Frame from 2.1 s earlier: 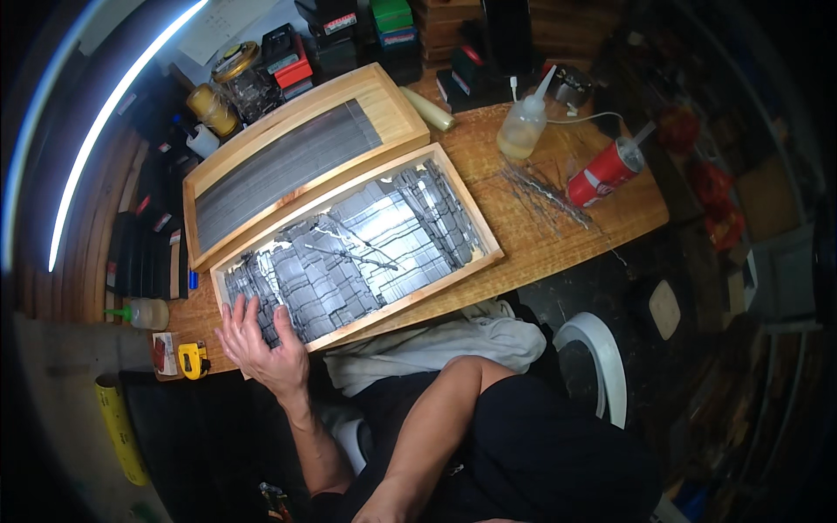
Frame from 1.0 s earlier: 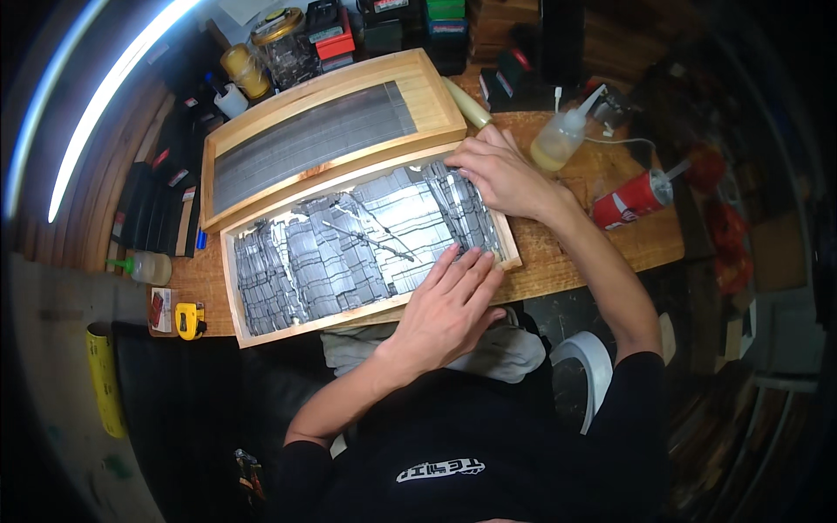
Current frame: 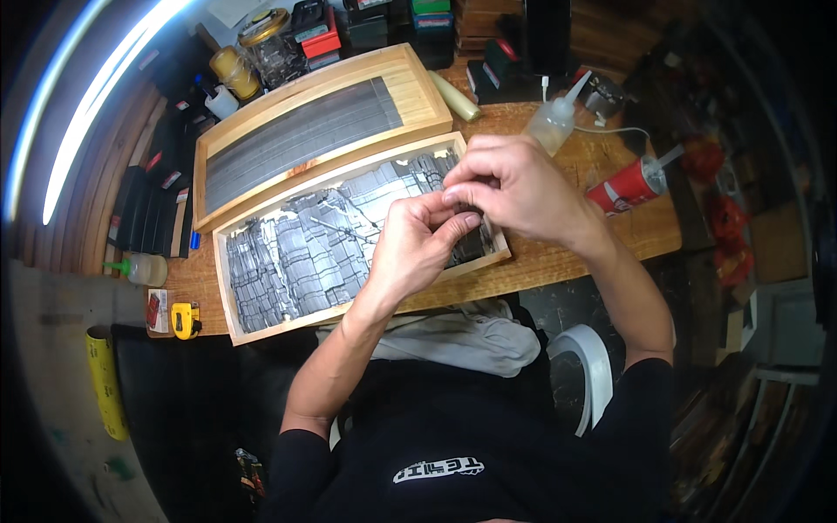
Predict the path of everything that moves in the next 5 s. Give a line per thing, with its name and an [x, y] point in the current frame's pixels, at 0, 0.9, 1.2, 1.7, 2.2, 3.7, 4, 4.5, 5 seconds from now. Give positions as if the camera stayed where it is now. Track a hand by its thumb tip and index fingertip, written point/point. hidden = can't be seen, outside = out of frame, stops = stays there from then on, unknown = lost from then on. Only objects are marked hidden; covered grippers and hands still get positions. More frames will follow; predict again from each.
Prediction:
stack of thin gray metal strips: [467, 209] [390, 346] [397, 350] [399, 354] [405, 351] [394, 347] [394, 347] [385, 341] [382, 345]
left hand: [474, 215]/[476, 200] [378, 332]/[387, 321] [388, 338]/[397, 326] [391, 342]/[401, 330] [395, 333]/[408, 325] [377, 334]/[387, 320] [377, 331]/[388, 320] [378, 331]/[384, 316] [371, 332]/[377, 321]
right hand: [455, 191]/[452, 181] [443, 216]/[457, 230] [445, 216]/[459, 226] [438, 206]/[459, 215] [433, 197]/[454, 204] [430, 196]/[440, 196] [461, 205]/[466, 205] [406, 346]/[408, 339] [423, 250]/[429, 248]

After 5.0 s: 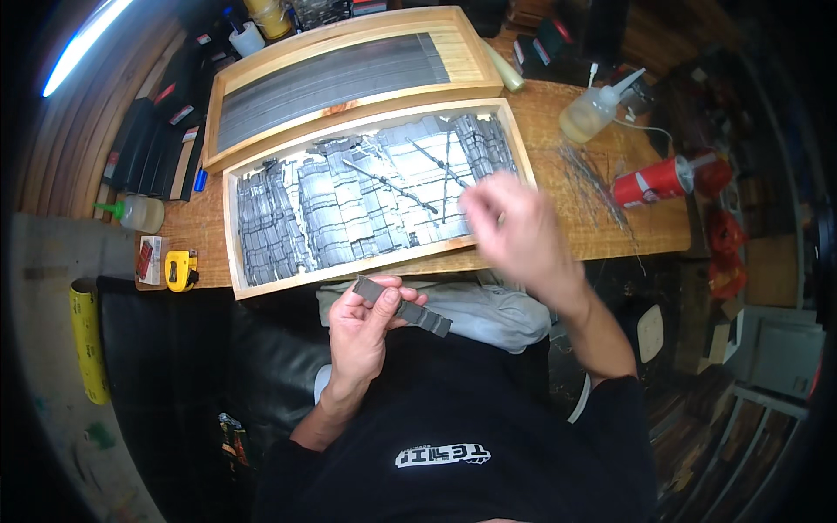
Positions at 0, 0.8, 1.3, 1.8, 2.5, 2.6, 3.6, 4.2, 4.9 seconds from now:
stack of thin gray metal strips: [404, 307] [414, 314] [417, 307] [434, 323] [471, 328] [470, 328] [467, 321] [470, 340] [461, 322]
left hand: [394, 292]/[400, 281] [402, 296]/[410, 286] [416, 297]/[419, 283] [433, 305]/[437, 293] [473, 300]/[481, 295] [473, 300]/[480, 294] [475, 304]/[478, 296] [478, 330]/[482, 307] [460, 302]/[463, 289]
right hand: [465, 209]/[468, 208] [492, 154]/[498, 166] [436, 312]/[447, 306] [464, 358]/[470, 344] [482, 383]/[479, 368] [480, 383]/[478, 367] [468, 379]/[472, 366] [608, 299]/[549, 282] [476, 375]/[473, 362]

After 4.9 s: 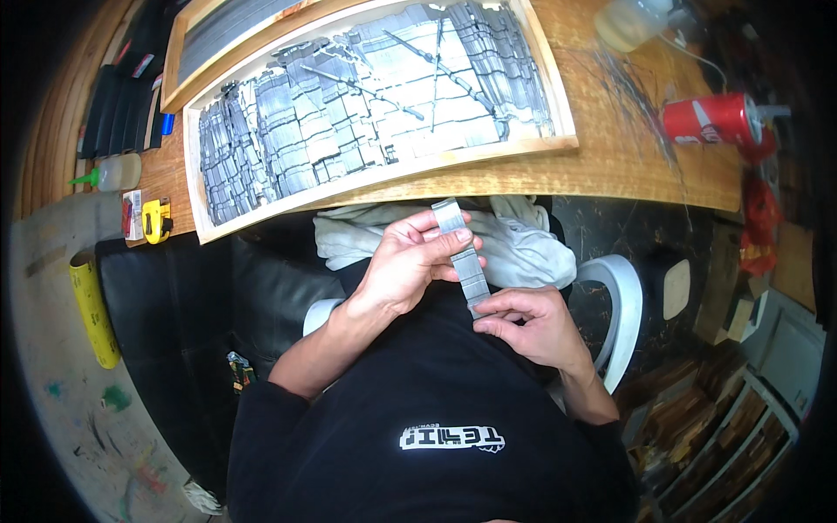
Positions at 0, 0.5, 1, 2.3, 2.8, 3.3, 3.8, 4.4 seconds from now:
stack of thin gray metal strips: [464, 259] [467, 253] [488, 262] [460, 225] [464, 241] [457, 228] [463, 233] [454, 239]
white cloth towel: [481, 239] [481, 239] [452, 227] [418, 234] [413, 237] [415, 235] [416, 239] [461, 255]
left hand: [464, 235]/[470, 218] [473, 251]/[478, 235] [497, 265]/[500, 257] [464, 215]/[473, 215] [456, 223]/[467, 228] [457, 222]/[467, 227] [465, 224]/[476, 232] [435, 203]/[449, 210]
right hand: [479, 325]/[477, 310] [510, 304]/[511, 287] [532, 259]/[525, 237] [471, 244]/[492, 224] [491, 268]/[485, 244] [478, 256]/[482, 241] [477, 252]/[480, 242] [522, 263]/[537, 235]

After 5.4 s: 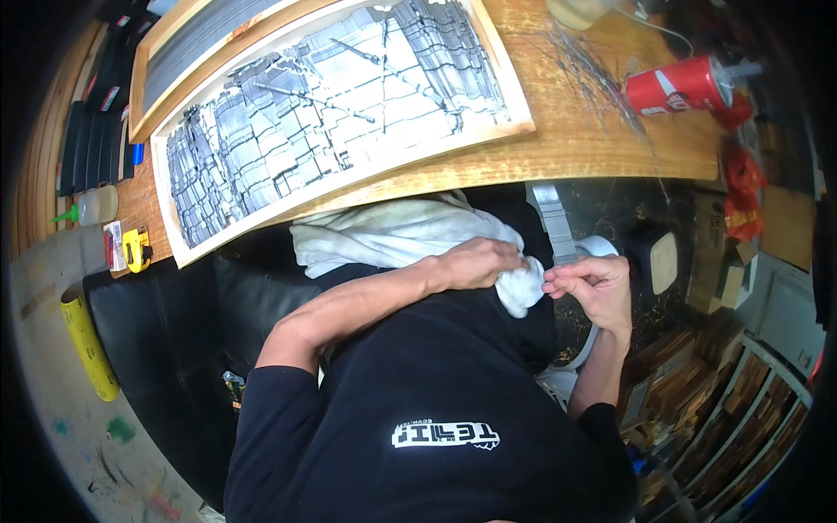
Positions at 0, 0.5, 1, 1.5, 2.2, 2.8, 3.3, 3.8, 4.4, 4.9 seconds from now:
stack of thin gray metal strips: [557, 229] [512, 233] [450, 255] [449, 245] [426, 275] [392, 270] [393, 271] [400, 271] [395, 275] [391, 274]
white cloth towel: [412, 235] [412, 231] [362, 230] stops
left hand: [496, 270]/[525, 266] [524, 253]/[512, 249] [453, 240]/[461, 230] [460, 251]/[466, 230] [433, 252]/[446, 250] [399, 270]/[402, 253] [400, 275]/[400, 260] stops
right hand: [555, 277]/[552, 271] [521, 292]/[516, 287] [452, 327]/[444, 311] [459, 288]/[480, 256] [425, 235]/[414, 231] [386, 272]/[379, 262] [384, 286]/[374, 266] [392, 279]/[383, 266] [396, 278]/[399, 268] [399, 273]/[401, 266]

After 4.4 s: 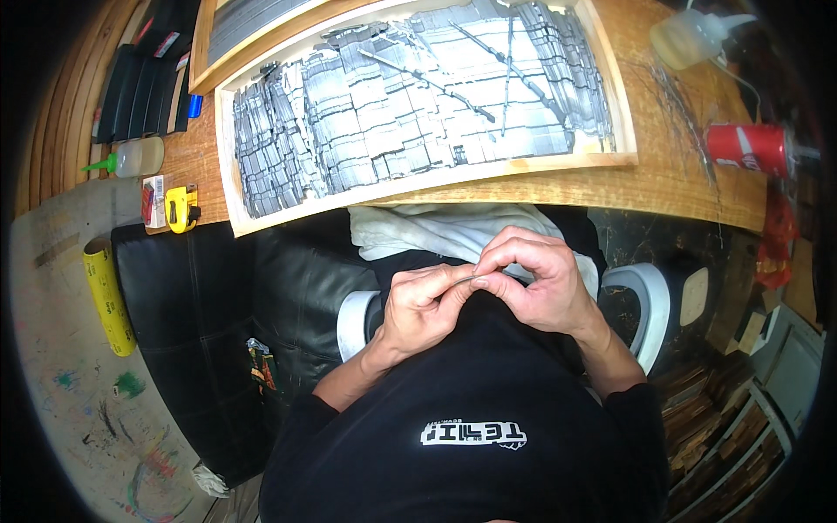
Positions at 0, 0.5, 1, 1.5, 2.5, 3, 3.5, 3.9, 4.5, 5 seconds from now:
stack of thin gray metal strips: [473, 277] [471, 276] [471, 253] [520, 221] [491, 272] [491, 272] [490, 272] [475, 271] [513, 246] [520, 301]
left hand: [478, 282]/[483, 265] [477, 282]/[482, 265] [490, 252]/[498, 236] [519, 210]/[544, 190] [494, 283]/[500, 264] [495, 284]/[501, 265] [496, 281]/[500, 264] [491, 270]/[499, 255] [534, 232]/[555, 208] [527, 287]/[528, 283]
right hand: [477, 281]/[483, 273] [481, 277]/[487, 271] [705, 116]/[701, 114] [548, 226]/[558, 209] [495, 278]/[498, 266] [497, 277]/[503, 267] [498, 275]/[503, 266] [552, 257]/[559, 253] [549, 250]/[560, 230] [527, 247]/[524, 242]

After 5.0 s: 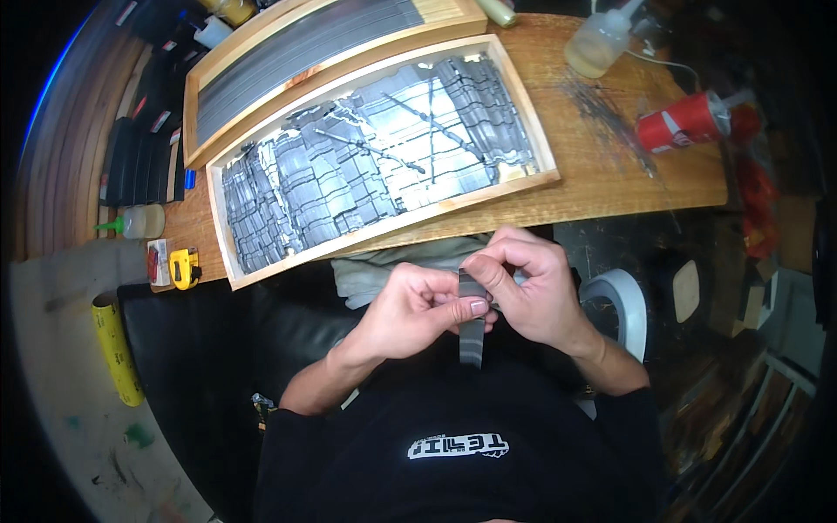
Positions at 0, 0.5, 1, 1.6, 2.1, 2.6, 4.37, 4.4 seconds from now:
stack of thin gray metal strips: [472, 318] [452, 290] [434, 306] [444, 308] [445, 297] stops
left hand: [479, 306]/[481, 303] [456, 288]/[462, 283] [446, 308]/[445, 297] [448, 313]/[454, 301] [451, 307]/[455, 293] stops
right hand: [465, 270]/[465, 267] [448, 272]/[440, 261] [438, 309]/[427, 297] [437, 317]/[438, 303] [443, 306]/[441, 290] [444, 306]/[444, 290] [446, 298]/[449, 290] [446, 298]/[449, 290]

